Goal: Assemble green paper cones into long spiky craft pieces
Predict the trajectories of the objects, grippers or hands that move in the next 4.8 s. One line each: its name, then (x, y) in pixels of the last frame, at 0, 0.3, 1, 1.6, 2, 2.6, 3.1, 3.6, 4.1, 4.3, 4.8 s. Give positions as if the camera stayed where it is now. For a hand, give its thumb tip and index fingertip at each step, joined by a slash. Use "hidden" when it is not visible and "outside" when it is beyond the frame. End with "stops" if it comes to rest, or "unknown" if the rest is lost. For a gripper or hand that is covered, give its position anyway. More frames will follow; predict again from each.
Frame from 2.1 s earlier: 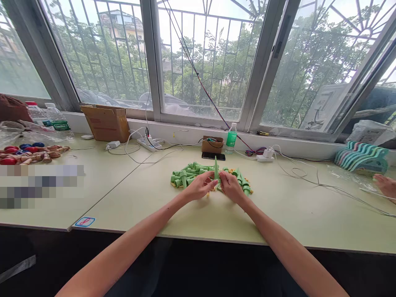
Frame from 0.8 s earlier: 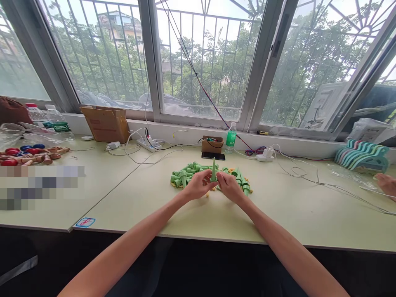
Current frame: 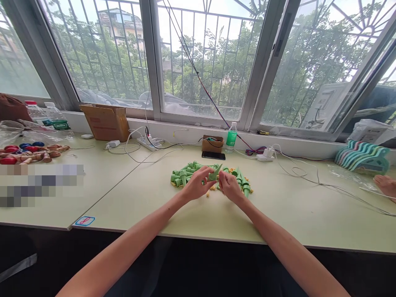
left hand: (217, 181)/(216, 176) (217, 181)/(217, 176) (212, 171)/(216, 173) (217, 179)/(216, 171) (218, 184)/(218, 173) (215, 174)/(215, 169) (210, 169)/(213, 191) (211, 170)/(214, 189) (215, 176)/(212, 189) (219, 180)/(214, 185) (218, 184)/(220, 175)

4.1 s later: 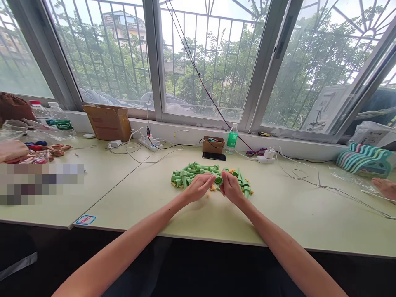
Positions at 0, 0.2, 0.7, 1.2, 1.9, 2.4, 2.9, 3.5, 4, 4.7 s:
left hand: (216, 177)/(213, 189) (219, 180)/(214, 186) (219, 185)/(220, 176) (218, 181)/(220, 173) (212, 171)/(215, 171) (216, 172)/(216, 172) (216, 174)/(216, 172) (218, 180)/(216, 172) (218, 182)/(216, 173) (218, 179)/(215, 172)

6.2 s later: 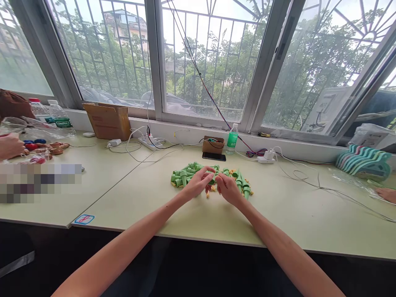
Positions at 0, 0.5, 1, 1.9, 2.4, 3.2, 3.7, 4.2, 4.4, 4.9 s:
left hand: (215, 174)/(216, 174) (218, 179)/(216, 170) (219, 182)/(217, 172) (218, 177)/(218, 173) (214, 172)/(216, 177) (217, 177)/(215, 174) (218, 182)/(216, 174) (218, 185)/(215, 179) (217, 184)/(215, 179) (217, 178)/(213, 177)
right hand: (217, 176)/(219, 186) (219, 174)/(221, 190) (220, 171)/(222, 192) (222, 170)/(223, 187) (219, 173)/(221, 185) stops

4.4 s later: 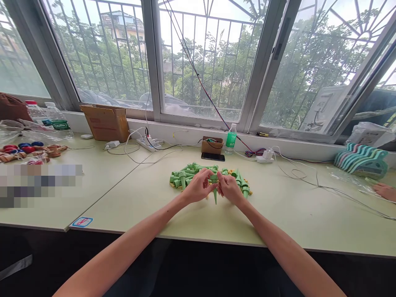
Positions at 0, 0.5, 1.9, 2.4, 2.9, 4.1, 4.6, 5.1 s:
left hand: (216, 185)/(214, 180) (216, 178)/(212, 177) (216, 176)/(213, 171) (209, 169)/(211, 192) (211, 171)/(213, 192) (213, 175)/(209, 189) (215, 179)/(209, 187) (217, 183)/(211, 186)
right hand: (217, 173)/(221, 193) (217, 172)/(219, 187) (218, 171)/(220, 188) (221, 172)/(220, 184) (219, 173)/(219, 184) (219, 173)/(220, 183) (218, 173)/(221, 183) (217, 173)/(221, 187)

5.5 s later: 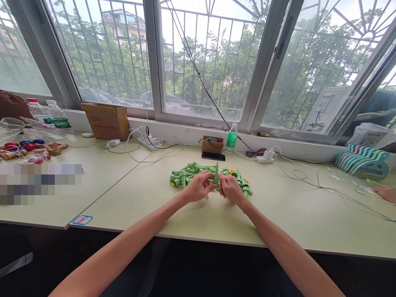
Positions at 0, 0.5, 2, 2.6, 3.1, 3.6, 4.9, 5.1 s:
left hand: (217, 185)/(216, 182) (218, 183)/(216, 182) (216, 175)/(215, 174) (217, 178)/(215, 173) (219, 185)/(217, 174) (218, 188)/(219, 175) (208, 166)/(213, 185) (210, 168)/(214, 187)
right hand: (218, 173)/(223, 195) (217, 173)/(221, 194) (218, 172)/(218, 184) (217, 174)/(220, 184) (217, 175)/(217, 186) (217, 174)/(221, 192) (215, 177)/(215, 186) (217, 175)/(218, 185)

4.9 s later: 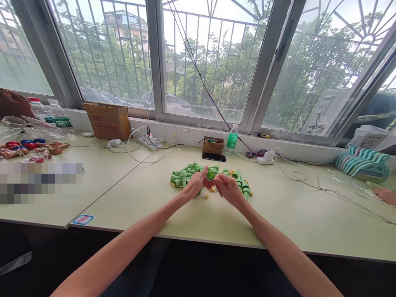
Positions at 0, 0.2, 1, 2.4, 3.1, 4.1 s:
left hand: (208, 167)/(214, 186) (210, 169)/(214, 188) (214, 175)/(211, 187) (217, 186)/(216, 187) (216, 178)/(214, 173) (218, 178)/(213, 174)
right hand: (216, 178)/(216, 186) (217, 176)/(218, 186) (221, 174)/(223, 185) (219, 174)/(223, 195) (221, 171)/(220, 184) (220, 174)/(221, 185)

